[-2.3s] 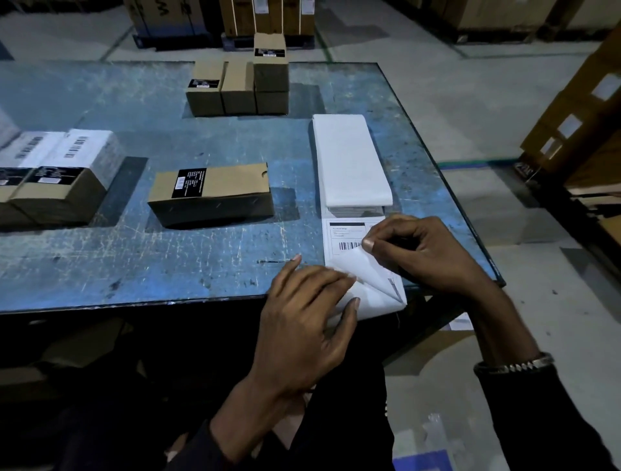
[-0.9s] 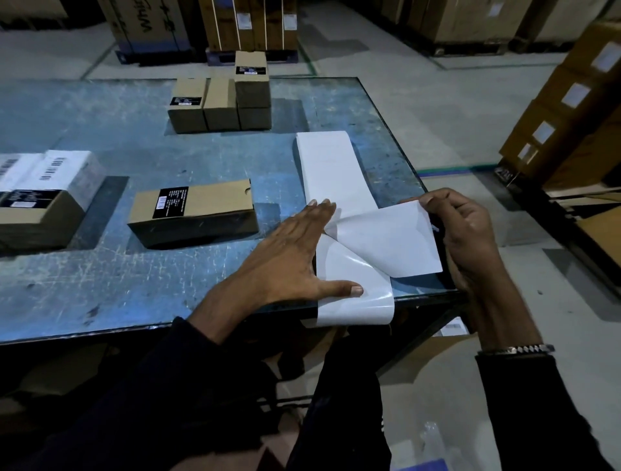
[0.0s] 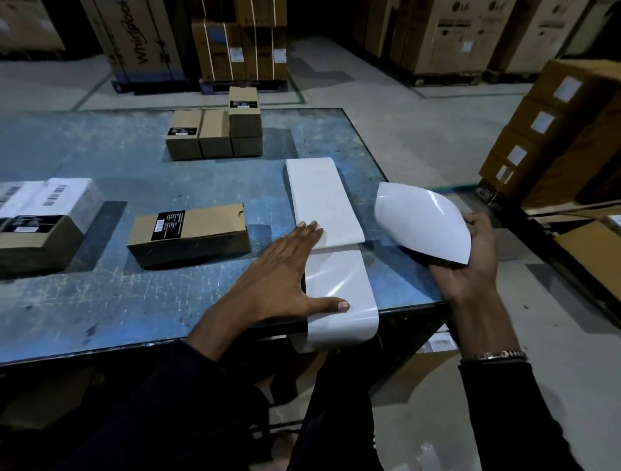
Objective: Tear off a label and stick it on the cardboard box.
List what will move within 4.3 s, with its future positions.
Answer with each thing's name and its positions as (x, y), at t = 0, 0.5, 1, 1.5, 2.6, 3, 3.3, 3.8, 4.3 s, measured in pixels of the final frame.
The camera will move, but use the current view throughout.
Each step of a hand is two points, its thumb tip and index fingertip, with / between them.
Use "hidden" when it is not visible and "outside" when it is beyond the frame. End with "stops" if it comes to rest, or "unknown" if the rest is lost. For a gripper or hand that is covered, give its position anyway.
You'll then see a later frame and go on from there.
white barcode shipping label: (423, 221) (353, 216) (246, 252) (195, 215) (217, 219) (220, 222) (220, 226) stops
left hand: (346, 302)/(320, 223) (269, 206)/(292, 227) (210, 206)/(221, 217) (170, 191)/(159, 187) (184, 189)/(180, 190) (186, 193)/(185, 195) (188, 195)/(186, 198) stops
right hand: (453, 212)/(440, 206) (380, 175)/(378, 192) (230, 196)/(235, 210) (178, 269)/(188, 207) (242, 244)/(239, 266) (243, 244)/(239, 269) (246, 246)/(237, 270) stops

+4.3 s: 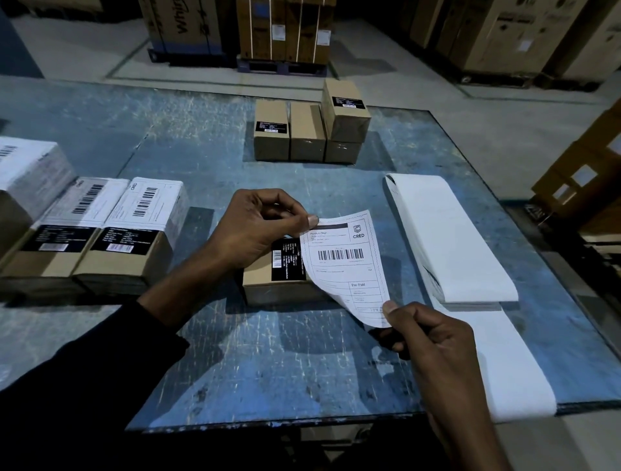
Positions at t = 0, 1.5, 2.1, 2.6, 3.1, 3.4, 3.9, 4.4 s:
white barcode shipping label: (346, 267) (346, 271) (325, 268) (365, 246) (343, 273) (359, 261) (333, 274) (355, 264)
left hand: (308, 222)/(303, 221) (309, 218)/(303, 213) (310, 230)/(308, 220) (298, 263)/(301, 254) (289, 264)/(294, 255) (272, 262)/(277, 249) (277, 247)/(280, 247) (261, 241)/(280, 246)
right hand: (389, 305)/(386, 340) (429, 250)/(424, 285) (310, 281)/(331, 226) (288, 259)/(311, 210) (379, 253)/(401, 223) (261, 276)/(287, 227) (344, 260)/(382, 208) (259, 288)/(292, 229)

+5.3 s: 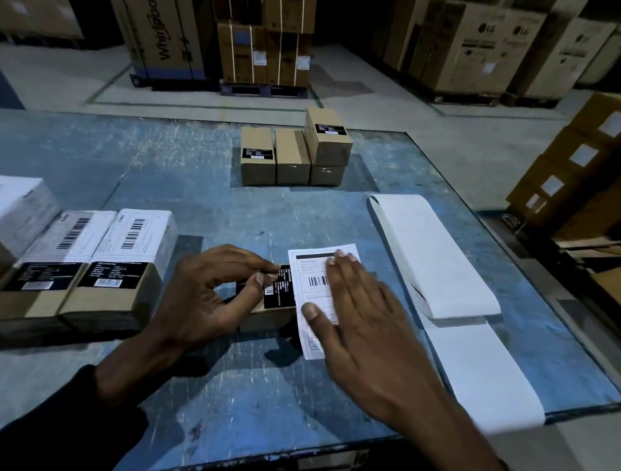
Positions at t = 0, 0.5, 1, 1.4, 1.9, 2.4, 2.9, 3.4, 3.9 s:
white barcode shipping label: (320, 293) (342, 280) (333, 298) (332, 284) (311, 191) (308, 213) (305, 211) (309, 225) (306, 232)
small cardboard box with black sticker: (286, 296) (282, 297) (287, 296) (299, 274) (293, 169) (282, 189) (276, 178) (282, 192) (272, 199)
left hand: (260, 268)/(268, 274) (262, 265)/(273, 266) (284, 293)/(274, 271) (283, 300)/(278, 233) (264, 199)/(234, 121) (285, 180)/(240, 159) (283, 167)/(215, 141) (281, 178)/(226, 157) (259, 177)/(222, 168)
right hand: (313, 310)/(329, 254) (264, 309)/(285, 253) (363, 267)/(359, 244) (352, 239)/(342, 239) (326, 175)/(325, 157) (313, 176)/(324, 137) (318, 168)/(337, 118) (315, 169)/(328, 146) (349, 166)/(328, 142)

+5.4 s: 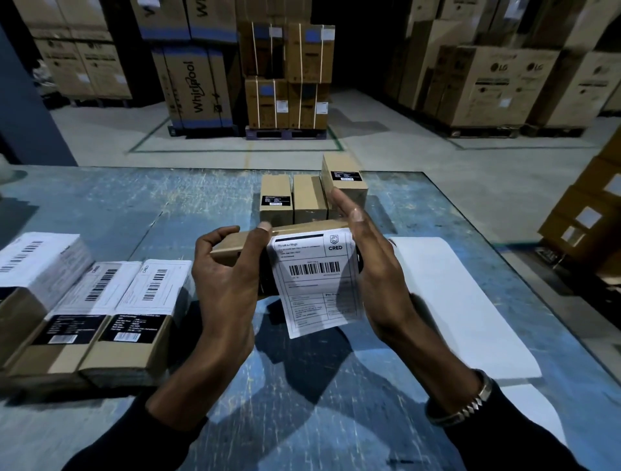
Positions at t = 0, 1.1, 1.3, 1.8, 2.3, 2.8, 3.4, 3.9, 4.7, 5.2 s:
white barcode shipping label: (317, 280) (308, 284) (312, 276) (320, 269) (318, 268) (316, 266) (324, 267) (348, 258) (340, 269) (337, 260)
small cardboard box with black sticker: (286, 257) (286, 274) (291, 267) (298, 257) (296, 256) (294, 256) (299, 256) (319, 253) (317, 309) (317, 303)
left hand: (263, 227)/(240, 227) (262, 228)/(282, 251) (261, 218)/(276, 245) (316, 246)/(277, 223) (308, 242)/(285, 232) (304, 242)/(284, 237) (306, 245)/(270, 233) (306, 260)/(302, 223) (308, 316)/(311, 282) (315, 318)/(312, 281)
right hand: (357, 213)/(334, 189) (329, 228)/(319, 197) (336, 218)/(328, 186) (347, 216)/(335, 193) (341, 224)/(335, 196) (337, 229)/(333, 204) (345, 222)/(326, 223) (364, 227)/(352, 232) (370, 324)/(340, 278) (361, 328)/(341, 291)

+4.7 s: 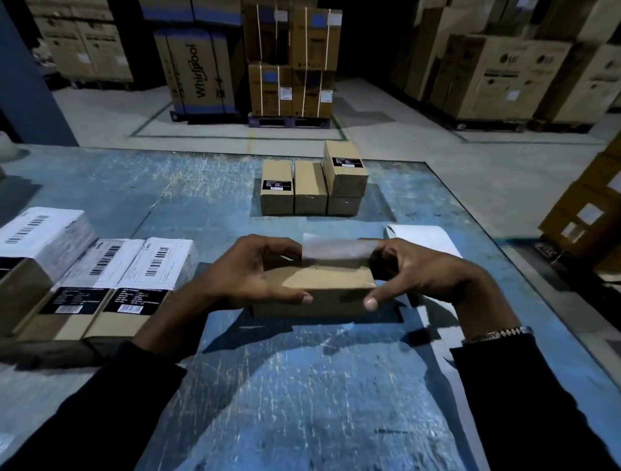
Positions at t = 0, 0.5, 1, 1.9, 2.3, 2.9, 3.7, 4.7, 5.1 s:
white barcode shipping label: (338, 251) (336, 242) (338, 253) (339, 273) (339, 276) (338, 276) (339, 280) (339, 287) (341, 287)
small cardboard box with black sticker: (314, 288) (315, 284) (315, 287) (316, 292) (318, 292) (319, 291) (319, 295) (319, 300) (319, 302)
left hand: (305, 295)/(309, 263) (312, 297)/(310, 263) (310, 300)/(309, 265) (306, 303)/(318, 258) (307, 304)/(318, 260) (312, 298)/(319, 270) (327, 262)/(322, 263) (322, 277)/(321, 268) (328, 286)/(322, 267)
right hand: (365, 304)/(338, 260) (356, 308)/(338, 273) (354, 310)/(336, 268) (359, 306)/(338, 259) (358, 306)/(337, 261) (357, 308)/(336, 278) (345, 259)/(337, 264) (348, 291)/(330, 275) (349, 296)/(331, 277)

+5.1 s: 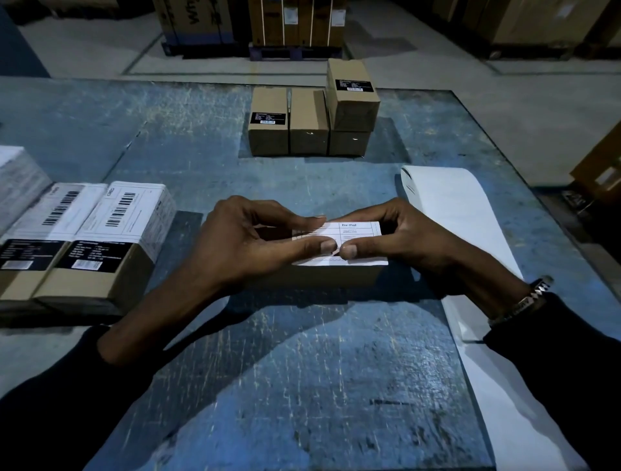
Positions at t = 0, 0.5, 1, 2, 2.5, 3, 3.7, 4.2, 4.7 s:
white barcode shipping label: (340, 241) (338, 241) (338, 241) (340, 245) (342, 243) (347, 180) (348, 196) (353, 206) (353, 207)
small cardboard box with black sticker: (312, 258) (312, 257) (311, 257) (315, 257) (317, 255) (318, 212) (345, 198) (349, 203) (349, 203)
left hand: (322, 240)/(317, 217) (313, 258)/(313, 220) (304, 264)/(313, 218) (304, 271)/(316, 208) (298, 269)/(314, 220) (319, 234)/(308, 177) (361, 253)/(317, 184) (363, 250)/(329, 163) (365, 251)/(329, 162)
right hand: (350, 252)/(329, 229) (346, 261)/(331, 218) (344, 266)/(328, 220) (384, 255)/(350, 220) (348, 272)/(326, 224) (384, 195)/(367, 155) (378, 153)/(371, 118) (366, 175)/(363, 126) (362, 173)/(358, 130)

